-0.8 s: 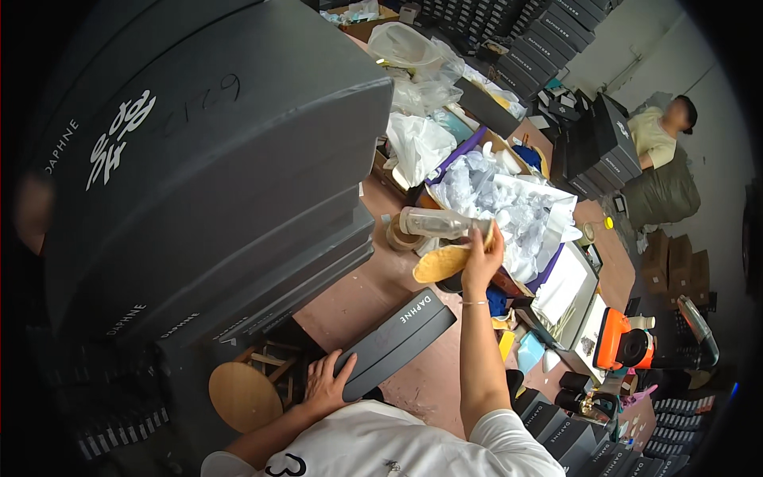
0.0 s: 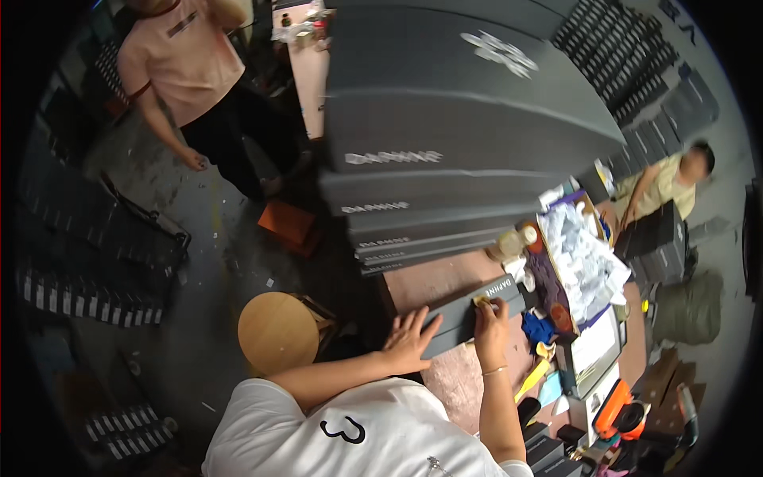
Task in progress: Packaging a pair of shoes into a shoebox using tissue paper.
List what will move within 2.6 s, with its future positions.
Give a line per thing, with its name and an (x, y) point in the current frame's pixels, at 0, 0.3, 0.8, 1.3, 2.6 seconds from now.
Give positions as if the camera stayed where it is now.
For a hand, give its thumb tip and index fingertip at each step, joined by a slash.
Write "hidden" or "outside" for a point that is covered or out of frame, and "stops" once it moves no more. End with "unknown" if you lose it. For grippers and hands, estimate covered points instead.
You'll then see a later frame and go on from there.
left hand: (430, 362)/(440, 316) (430, 374)/(451, 328) (420, 371)/(444, 323) (417, 367)/(439, 321) (419, 335)/(449, 291)
right hand: (477, 311)/(479, 304) (477, 322)/(479, 316) (479, 315)/(479, 310) (477, 309)/(478, 301) (440, 351)/(454, 349)

